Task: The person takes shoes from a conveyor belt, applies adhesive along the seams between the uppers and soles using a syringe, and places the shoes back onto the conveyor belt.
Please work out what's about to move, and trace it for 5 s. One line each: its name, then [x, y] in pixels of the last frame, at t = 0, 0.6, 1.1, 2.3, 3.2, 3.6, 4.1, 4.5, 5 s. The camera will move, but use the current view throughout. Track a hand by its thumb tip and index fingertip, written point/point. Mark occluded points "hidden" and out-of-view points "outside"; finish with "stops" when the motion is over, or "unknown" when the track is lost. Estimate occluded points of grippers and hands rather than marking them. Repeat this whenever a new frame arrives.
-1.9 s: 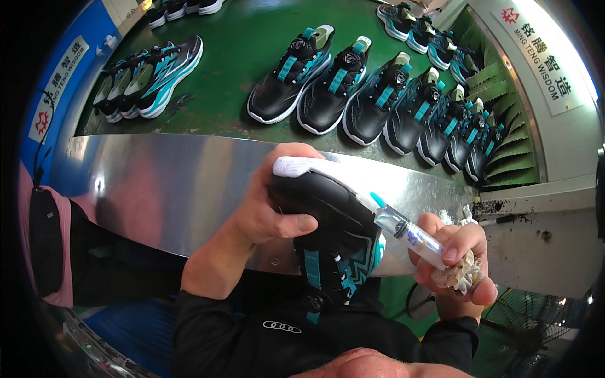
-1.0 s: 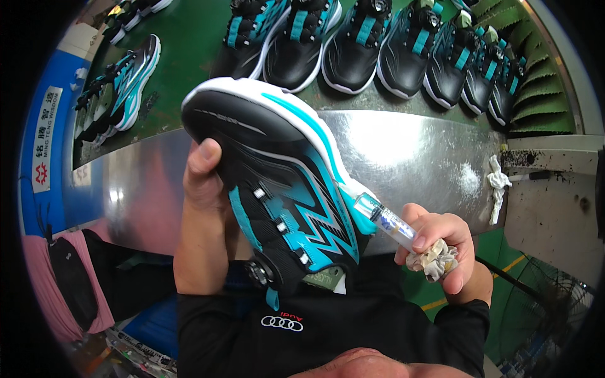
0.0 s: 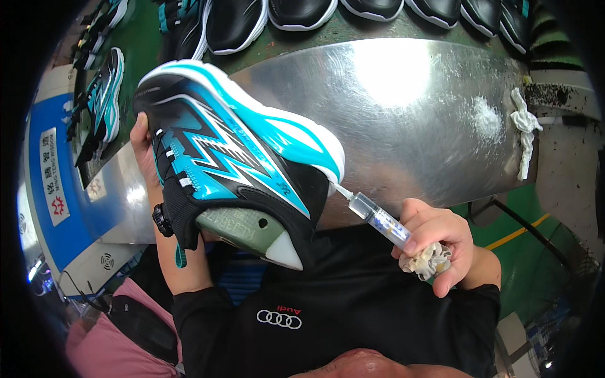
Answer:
adhesive syringe with rag-wrapped plunger: [386, 224] [351, 205] [341, 231] [450, 310] [484, 263] [416, 144] [414, 145] [425, 144] [422, 136]
black and teal sneaker: [241, 161] [233, 184] [254, 198] [335, 196] [321, 172] [177, 184] [157, 40] [161, 33] [161, 33]
black and teal sneaker: [106, 99] [106, 99] [106, 99] [106, 99] [106, 99] [106, 99] [106, 99] [106, 99] [103, 120]
left hand: [139, 116]/[171, 91] [166, 236]/[173, 208] [244, 287]/[251, 233] [376, 231]/[392, 213] [371, 263]/[404, 213] [170, 254]/[178, 209] [151, 72]/[161, 73] [105, 134]/[103, 135] [101, 134]/[89, 129]
right hand: [434, 303]/[404, 252] [377, 284]/[365, 237] [366, 316]/[353, 267] [418, 374]/[436, 347] [437, 307]/[472, 293] [392, 197]/[408, 168] [395, 204]/[413, 170] [396, 201]/[417, 164] [397, 194]/[416, 156]

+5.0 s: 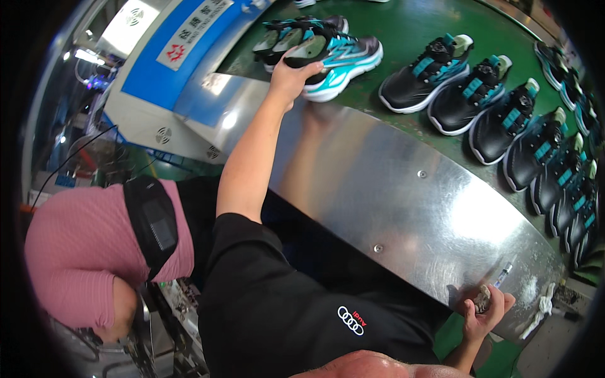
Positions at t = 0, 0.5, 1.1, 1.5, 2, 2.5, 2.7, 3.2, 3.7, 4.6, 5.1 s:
adhesive syringe with rag-wrapped plunger: [500, 279] [499, 291] [495, 306] [526, 316] [521, 299] [517, 289] [517, 291] [514, 290] [499, 288] [466, 323] [464, 308]
black and teal sneaker: [338, 64] [352, 149] [363, 148] [456, 234] [458, 259] [452, 261] [451, 259] [457, 243] [458, 227] [446, 229] [401, 222]
left hand: [321, 68]/[307, 50] [314, 199]/[306, 152] [332, 63]/[351, 69] [416, 161]/[445, 134] [442, 248]/[470, 186] [439, 260]/[475, 198] [439, 259]/[474, 196] [439, 236]/[468, 172] [436, 183]/[457, 153] [417, 128]/[441, 138] [354, 138]/[365, 137]
right hand: [464, 301]/[489, 287] [480, 304]/[498, 289] [474, 315]/[497, 300] [496, 356]/[526, 306] unknown

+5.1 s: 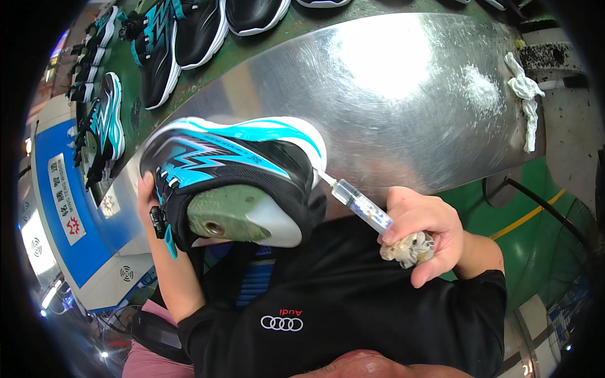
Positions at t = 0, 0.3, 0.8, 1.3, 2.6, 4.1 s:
adhesive syringe with rag-wrapped plunger: [367, 211] [342, 205] [336, 225] [375, 294] [437, 288] [381, 130]
black and teal sneaker: [236, 180] [237, 184] [252, 195] [269, 203] [310, 173] [85, 170]
left hand: [147, 173]/[160, 154] [164, 225]/[171, 206] [247, 282]/[253, 235] [295, 281]/[319, 236] [366, 223]/[404, 191] [126, 186]/[128, 167]
right hand: [406, 288]/[385, 241] [378, 294]/[357, 240] [365, 320]/[347, 262] [394, 373]/[381, 332] [401, 327]/[413, 322] [370, 201]/[379, 156]

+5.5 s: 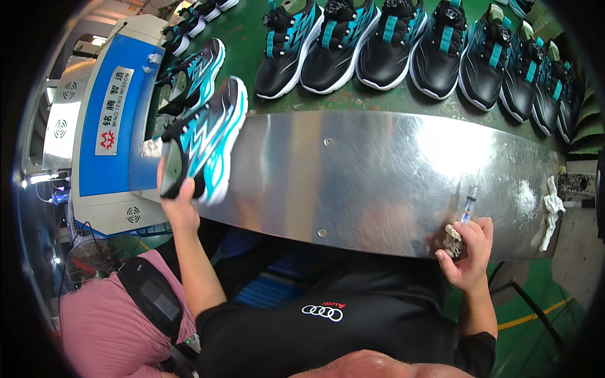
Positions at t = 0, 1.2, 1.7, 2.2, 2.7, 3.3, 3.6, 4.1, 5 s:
adhesive syringe with rag-wrapped plunger: [466, 214] [521, 219] [485, 246] [452, 246] [460, 243] [466, 230] [459, 242] [457, 266] [439, 240]
black and teal sneaker: [203, 142] [387, 159] [395, 210] [390, 225] [389, 212] [372, 187] [362, 182] [351, 182] [309, 196]
left hand: [189, 181]/[167, 157] [343, 130]/[342, 77] [363, 212]/[364, 133] [367, 233]/[370, 153] [358, 217]/[358, 135] [325, 163]/[346, 102] [300, 129]/[339, 98] [295, 102]/[333, 95] [250, 205]/[264, 192]
right hand: [437, 250]/[456, 225] [513, 292]/[523, 229] unknown

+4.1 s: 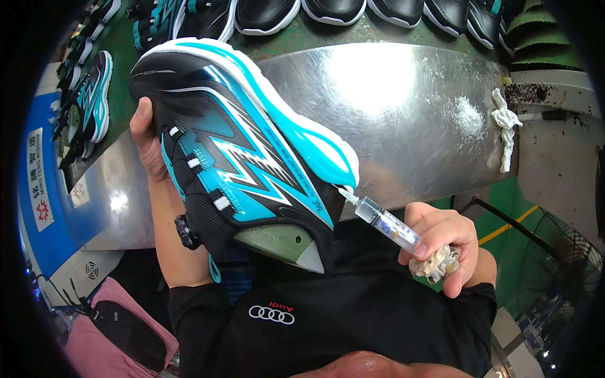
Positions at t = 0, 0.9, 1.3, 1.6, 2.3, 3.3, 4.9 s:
adhesive syringe with rag-wrapped plunger: [392, 228] [358, 199] [357, 210] [356, 241] [446, 307] [432, 284] [404, 138]
black and teal sneaker: [248, 156] [247, 179] [269, 196] [272, 197] [324, 205] [352, 175] [125, 54]
left hand: [138, 100]/[179, 71] [153, 223]/[162, 203] [220, 282]/[219, 234] [260, 293]/[270, 236] [358, 256]/[384, 225] [386, 224]/[419, 199] [127, 93]/[135, 95]
right hand: [449, 305]/[413, 254] [386, 276]/[373, 230] [382, 296]/[365, 240] [380, 323]/[364, 268] outside/[447, 341] [403, 314]/[416, 312] [381, 187]/[398, 157]

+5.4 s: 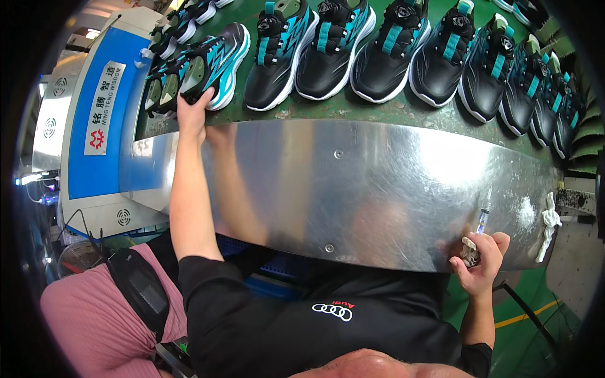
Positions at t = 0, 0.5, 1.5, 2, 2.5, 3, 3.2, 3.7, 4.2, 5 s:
adhesive syringe with rag-wrapped plunger: [480, 225] [478, 223] [515, 247] [519, 258] [513, 287] [476, 287] [480, 285] [478, 263] [459, 282] [449, 276]
black and teal sneaker: [217, 68] [197, 129] [264, 195] [344, 364] [351, 309] [330, 302] [327, 302] [403, 267] [404, 215] [345, 211]
left hand: [211, 88]/[197, 78] [178, 155]/[165, 139] [217, 121]/[215, 107] [395, 200]/[380, 97] [371, 233]/[379, 149] [376, 257]/[388, 177] [373, 252]/[383, 167] [345, 192]/[361, 119] [314, 123]/[358, 109] [264, 139]/[286, 139]
right hand: [449, 257]/[471, 235] [448, 259]/[470, 238] [497, 271]/[511, 249] [502, 287]/[517, 259] unknown

